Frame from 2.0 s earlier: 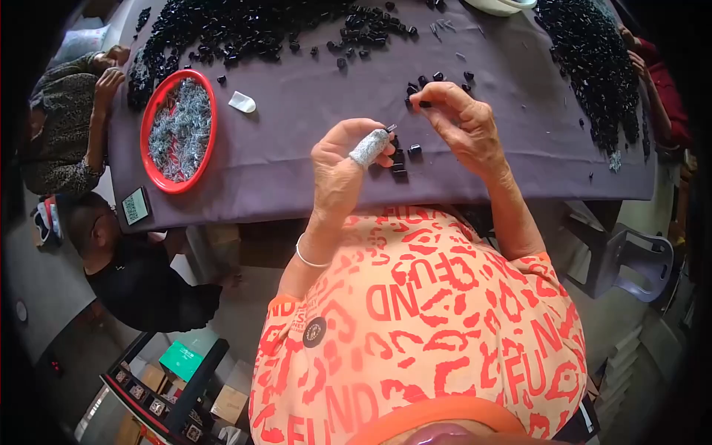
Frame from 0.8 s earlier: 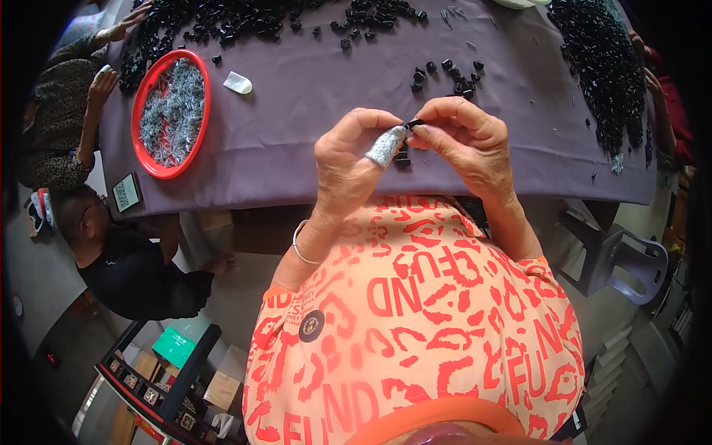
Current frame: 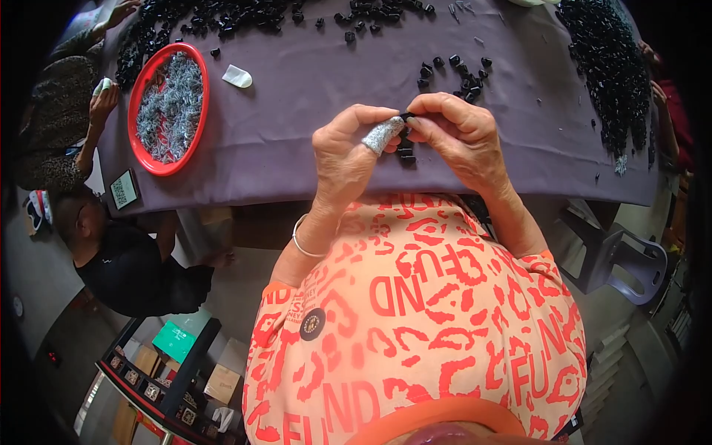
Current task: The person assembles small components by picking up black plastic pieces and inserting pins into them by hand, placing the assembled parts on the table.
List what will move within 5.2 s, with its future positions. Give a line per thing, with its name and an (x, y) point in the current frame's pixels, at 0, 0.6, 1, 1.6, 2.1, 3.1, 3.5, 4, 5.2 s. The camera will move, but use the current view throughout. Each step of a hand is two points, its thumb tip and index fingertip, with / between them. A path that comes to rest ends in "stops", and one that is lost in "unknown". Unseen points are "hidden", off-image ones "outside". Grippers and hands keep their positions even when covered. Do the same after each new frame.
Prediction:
small black plastic piece: (408, 116) (383, 96) hidden hidden hidden hidden hidden hidden hidden
left hand: (393, 127)/(394, 114) (364, 93)/(368, 85) (383, 87)/(382, 88) (364, 94)/(357, 84) (368, 98)/(362, 109) (379, 103)/(378, 99) (380, 106)/(383, 99) (366, 105)/(371, 97) (416, 128)/(412, 132)
right hand: (414, 123)/(409, 111) (391, 95)/(384, 87) (393, 97)/(381, 68) (318, 98)/(315, 75) (328, 90)/(323, 83) (405, 63)/(400, 47) (436, 67)/(435, 54) (417, 68)/(415, 59) (427, 128)/(423, 129)

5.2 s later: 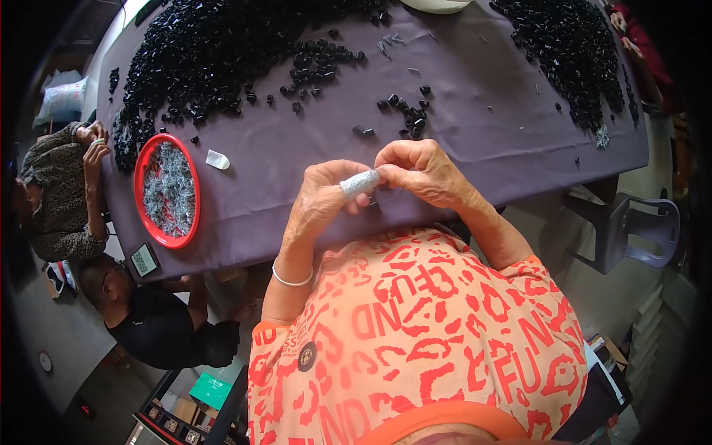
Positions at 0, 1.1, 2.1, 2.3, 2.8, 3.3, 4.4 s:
left hand: (368, 176)/(369, 178) (342, 167)/(344, 164) (345, 178)/(343, 169) (347, 180)/(346, 171) stops
right hand: (379, 172)/(378, 172) (400, 103)/(403, 95) (364, 170)/(363, 161) (366, 172)/(365, 163) (364, 178)/(362, 169) (362, 178)/(358, 172) (363, 174)/(363, 168)

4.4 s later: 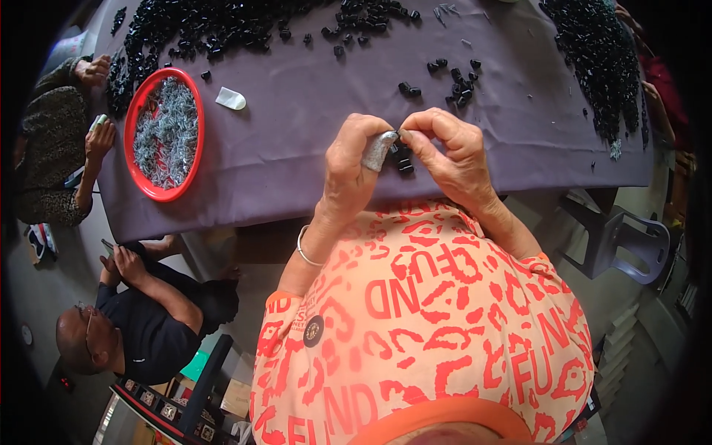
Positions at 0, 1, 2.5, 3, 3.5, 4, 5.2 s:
small black plastic piece: (396, 133) (366, 121) (405, 134) (403, 135) (396, 132) hidden hidden
small black plastic piece: (415, 92) (414, 95) (428, 137) (413, 141) (402, 131) hidden hidden
left hand: (382, 142)/(385, 132) (361, 128)/(362, 123) (397, 147)/(396, 140) (397, 154)/(393, 143) (386, 143)/(386, 135) (366, 113)/(364, 103) (357, 103)/(352, 89)
right hand: (407, 133)/(408, 127) (419, 102)/(416, 86) (432, 144)/(435, 130) (423, 147)/(422, 135) (409, 138)/(405, 128) (379, 107)/(369, 96) (306, 120)/(296, 92)

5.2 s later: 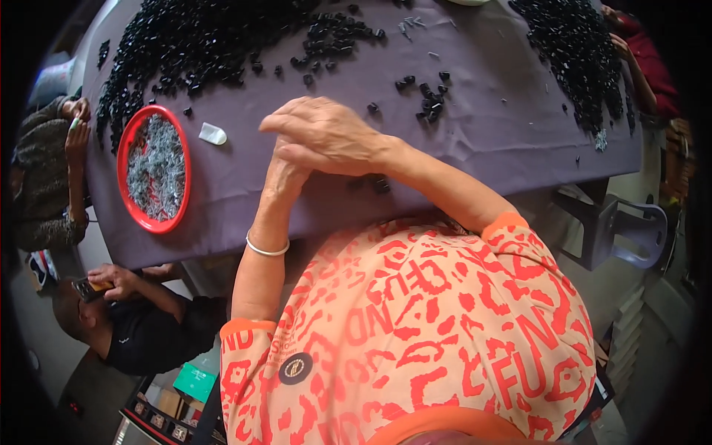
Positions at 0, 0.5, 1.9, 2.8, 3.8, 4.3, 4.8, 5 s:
small black plastic piece: hidden hidden (327, 130) (309, 128) (326, 134) (336, 138) (345, 147) (351, 150)
thin metal spring pin: hidden hidden hidden hidden hidden (367, 131) (355, 146) (356, 149)
left hand: (327, 130)/(323, 115) (327, 124)/(337, 127) (326, 137)/(321, 131) (305, 138)/(302, 124) (326, 129)/(324, 114) (323, 147)/(327, 127) (338, 157)/(338, 137) (346, 159)/(344, 140)
right hand: (281, 151)/(269, 125) (341, 103)/(337, 89) (389, 121)/(387, 109) (381, 99)/(379, 94) (395, 104)/(389, 102) (379, 139)/(373, 124) (370, 150)/(360, 140) (367, 152)/(358, 140)

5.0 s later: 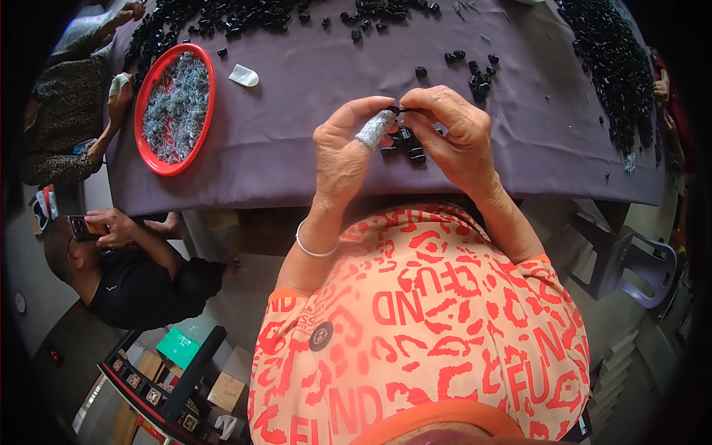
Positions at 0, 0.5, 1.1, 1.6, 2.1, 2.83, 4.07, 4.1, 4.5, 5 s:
left hand: (388, 118)/(388, 100) (389, 116)/(389, 94) (385, 105)/(386, 89) (377, 99)/(378, 89) (371, 98)/(381, 90) (375, 92)/(382, 89) (379, 103)/(366, 81) (382, 106)/(364, 79) (375, 99)/(366, 84) (382, 102)/(387, 93)
right hand: (410, 115)/(404, 99) (411, 114)/(408, 101) (405, 109)/(398, 97) (394, 95)/(390, 86) (390, 98)/(392, 94) (393, 106)/(389, 90) (327, 108)/(325, 87) (326, 108)/(324, 87) (330, 107)/(324, 90) (422, 75)/(422, 58)

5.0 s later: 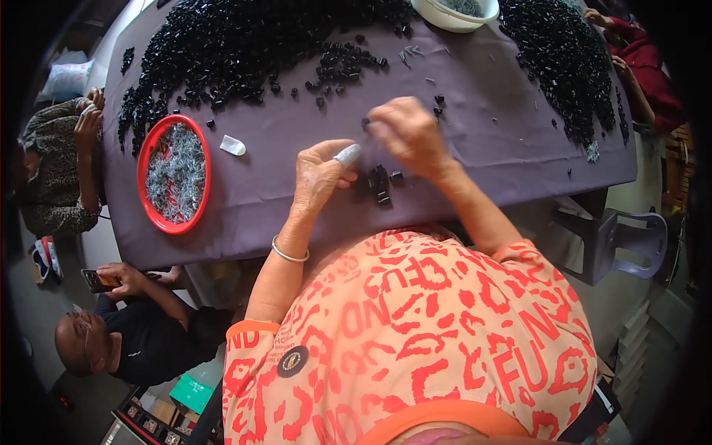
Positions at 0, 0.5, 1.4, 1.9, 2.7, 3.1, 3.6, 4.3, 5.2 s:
thin metal spring pin: hidden hidden hidden (404, 126) hidden hidden (369, 146) (367, 165) hidden
left hand: (349, 154)/(353, 144) (367, 163)/(367, 153) (344, 140)/(336, 127) (355, 132)/(354, 123) (321, 99)/(316, 88) (327, 95)/(323, 87) (354, 151)/(360, 144) (360, 171)/(363, 164) (366, 163)/(372, 159)
right hand: (379, 126)/(377, 111) (398, 110)/(395, 94) (436, 78)/(438, 77) (411, 128)/(408, 121) (403, 131)/(404, 129) (404, 131)/(407, 127) (378, 147)/(378, 139) (377, 166)/(375, 162) (378, 160)/(379, 158)

